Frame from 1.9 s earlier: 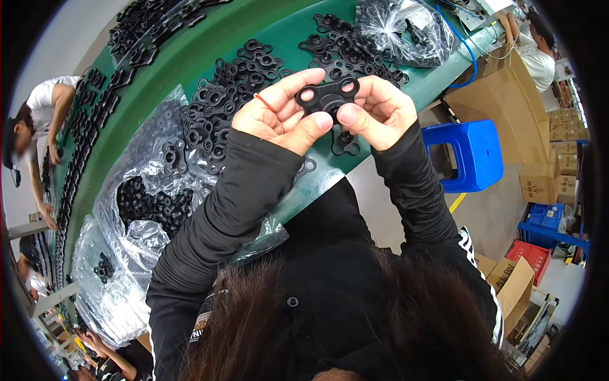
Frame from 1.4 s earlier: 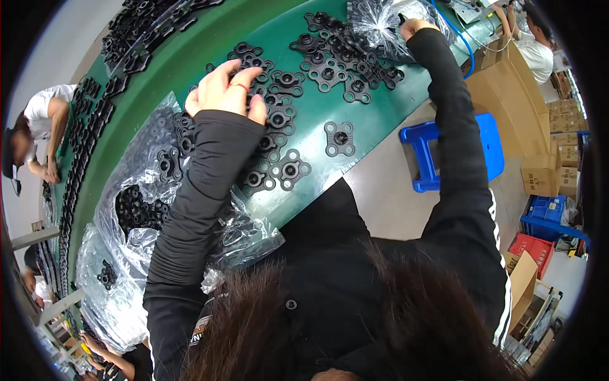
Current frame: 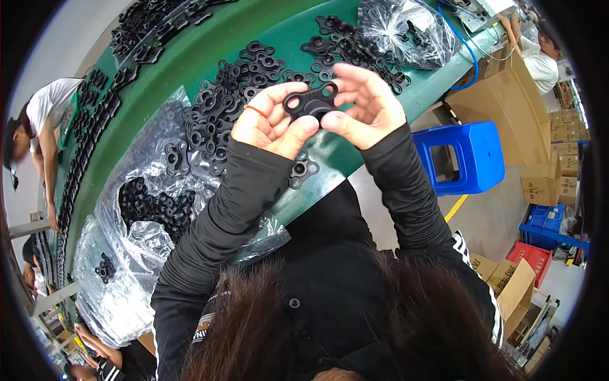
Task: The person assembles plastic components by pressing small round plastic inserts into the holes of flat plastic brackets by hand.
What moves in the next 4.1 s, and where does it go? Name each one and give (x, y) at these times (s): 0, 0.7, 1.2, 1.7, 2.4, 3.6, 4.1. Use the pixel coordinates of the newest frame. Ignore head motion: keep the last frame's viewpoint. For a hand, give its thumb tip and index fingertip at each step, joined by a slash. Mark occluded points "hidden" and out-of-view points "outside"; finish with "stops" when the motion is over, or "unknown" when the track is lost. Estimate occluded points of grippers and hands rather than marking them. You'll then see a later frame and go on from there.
black four-lobed plastic bracket: hidden hidden hidden (274, 78) (214, 160) (257, 145) (293, 112)
left hand: (312, 126)/(300, 85) (327, 117)/(327, 105) (315, 48)/(313, 41) (269, 71)/(267, 69) (215, 182)/(198, 141) (254, 169)/(238, 129) (285, 120)/(279, 87)
right hand: (330, 109)/(337, 84) (411, 44)/(413, 39) (409, 37)/(410, 34) (396, 34)/(397, 34) (422, 24)/(426, 15) (270, 150)/(268, 124) (307, 111)/(307, 100)

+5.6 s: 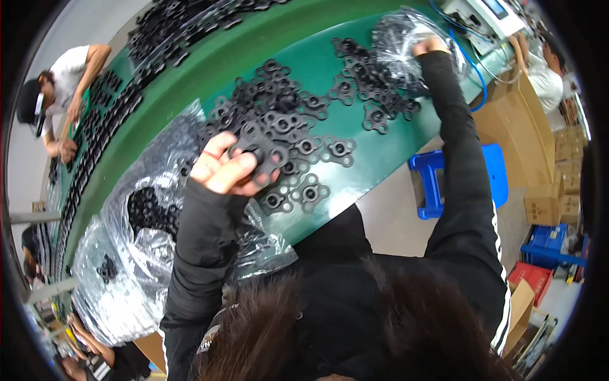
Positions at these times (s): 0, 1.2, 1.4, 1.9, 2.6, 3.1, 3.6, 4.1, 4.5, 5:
black four-lobed plastic bracket: (259, 152) (278, 162) (291, 163) (340, 83) hidden hidden hidden hidden hidden hidden
black four-lobed plastic bracket: hidden hidden hidden (291, 90) (281, 118) (261, 139) (283, 140) (304, 129) (342, 42) (340, 42)
black four-lobed plastic bracket: hidden hidden hidden hidden hidden hidden hidden hidden (316, 58) (311, 79)
left hand: (243, 163)/(237, 123) (282, 183)/(266, 139) (293, 186)/(280, 143) (293, 106)/(291, 77) (273, 119)/(278, 92) (255, 145)/(250, 108) (288, 162)/(270, 120) (300, 153)/(288, 113) (318, 66)/(317, 45) (319, 93)/(304, 55)
right hand: (418, 45)/(421, 45) (299, 157)/(305, 130) (304, 181)/(301, 143) (337, 78)/(341, 68) (388, 56)/(395, 44) (424, 47)/(423, 40) (302, 154)/(293, 122) (315, 143)/(320, 119) (353, 34)/(364, 32) (351, 61)/(349, 57)

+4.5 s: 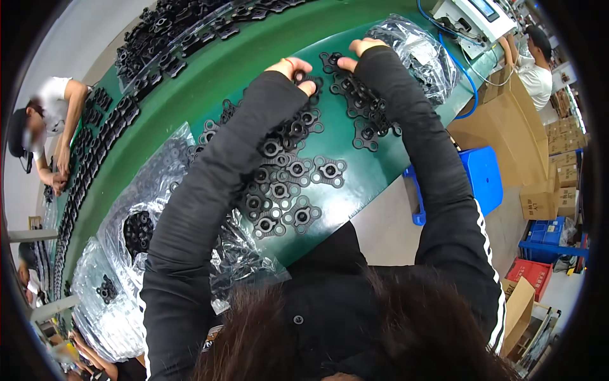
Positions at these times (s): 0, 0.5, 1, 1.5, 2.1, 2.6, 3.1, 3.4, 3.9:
black four-lobed plastic bracket: (306, 84) (293, 115) (207, 192) (217, 196) (225, 207) (246, 193) (247, 199) (263, 198) (274, 200)
small round black insert: hidden hidden hidden hidden hidden (393, 69) (332, 155) (336, 150) (271, 215)
left hand: (308, 93)/(307, 70) (308, 127)/(292, 86) (193, 194)/(191, 173) (202, 199)/(203, 175) (207, 214)/(206, 185) (220, 220)/(218, 179) (229, 219)/(229, 184) (238, 220)/(239, 184) (255, 227)/(251, 192)
right hand: (343, 55)/(355, 52) (341, 89)/(339, 84) (413, 68)/(415, 57) (411, 77)/(412, 72) (404, 81)/(403, 79) (394, 69)/(397, 66) (376, 136)/(374, 129) (341, 154)/(343, 148) (280, 223)/(269, 210)

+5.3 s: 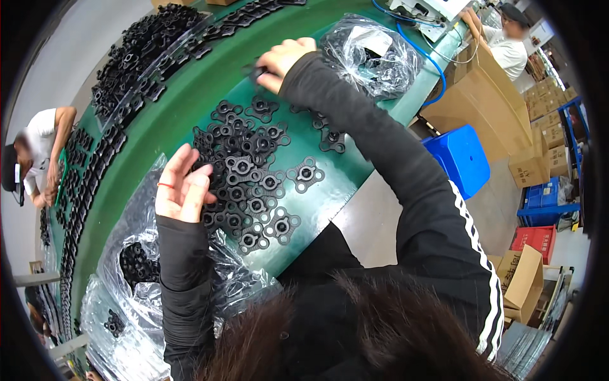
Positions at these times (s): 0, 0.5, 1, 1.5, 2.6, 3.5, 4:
black four-lobed plastic bracket: (259, 72) (303, 75) (303, 75) (303, 75) hidden hidden hidden
black four-lobed plastic bracket: hidden (210, 196) (217, 207) (229, 206) (302, 77) hidden hidden
black four-lobed plastic bracket: hidden hidden hidden hidden (211, 169) (213, 208) (215, 208)
left hand: (200, 173)/(188, 144) (194, 194)/(198, 166) (199, 213)/(194, 186) (229, 224)/(212, 190) (204, 179)/(191, 156) (189, 212)/(190, 183) (209, 226)/(190, 189)
right hand: (265, 81)/(270, 70) (370, 48)/(373, 44) (372, 52)/(375, 49) (251, 210)/(231, 191) (298, 67)/(306, 61) (367, 58)/(372, 50) (366, 49)/(360, 34)

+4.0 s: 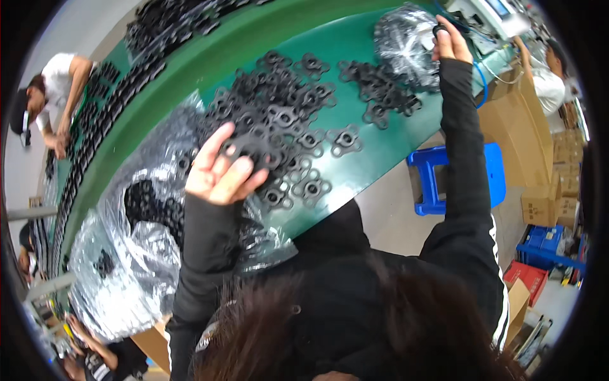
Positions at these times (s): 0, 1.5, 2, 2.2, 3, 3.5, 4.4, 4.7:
black four-lobed plastic bracket: (249, 152) (300, 154) (295, 164) (298, 162) hidden hidden hidden hidden
black four-lobed plastic bracket: hidden hidden hidden hidden (247, 94) (303, 68) (243, 98) (212, 107)
clear plastic bag of round inserts: (411, 48) (411, 48) (411, 48) (411, 48) (411, 48) (411, 48) (418, 52) (429, 57)
small round black insert: (439, 30) (304, 158) (297, 164) (299, 162) hidden hidden hidden hidden
left hand: (239, 170)/(226, 127) (295, 168)/(287, 136) (283, 171)/(284, 152) (285, 166)/(285, 149) (233, 90)/(232, 74) (296, 64)/(298, 54) (226, 80)/(242, 71) (191, 93)/(210, 78)
right hand: (433, 43)/(431, 28) (310, 156)/(315, 148) (304, 156)/(311, 155) (304, 151)/(312, 151) (412, 117)/(413, 110) (377, 73)/(385, 73) (422, 66)/(429, 56) (434, 45)/(452, 55)

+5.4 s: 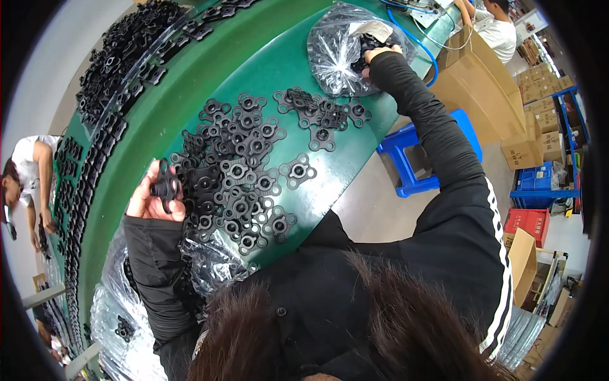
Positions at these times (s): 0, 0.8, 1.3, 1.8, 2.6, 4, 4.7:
black four-lobed plastic bracket: (167, 186) (197, 210) (210, 222) (212, 231) (276, 108) (261, 132) (261, 132)
black four-lobed plastic bracket: hidden hidden hidden hidden (196, 193) (235, 212) (236, 204)
small round black insert: hidden hidden (246, 175) (222, 226) hidden hidden hidden
left hand: (146, 184)/(158, 160) (184, 216)/(182, 189) (200, 225)/(197, 197) (224, 240)/(205, 210) (197, 188)/(173, 169) (222, 225)/(218, 193) (230, 217)/(218, 187)
right hand: (368, 71)/(372, 62) (364, 62)/(366, 57) (258, 176)/(238, 156) (231, 227)/(228, 212) (276, 106)/(281, 95) (241, 215)/(234, 207) (249, 197)/(247, 192)

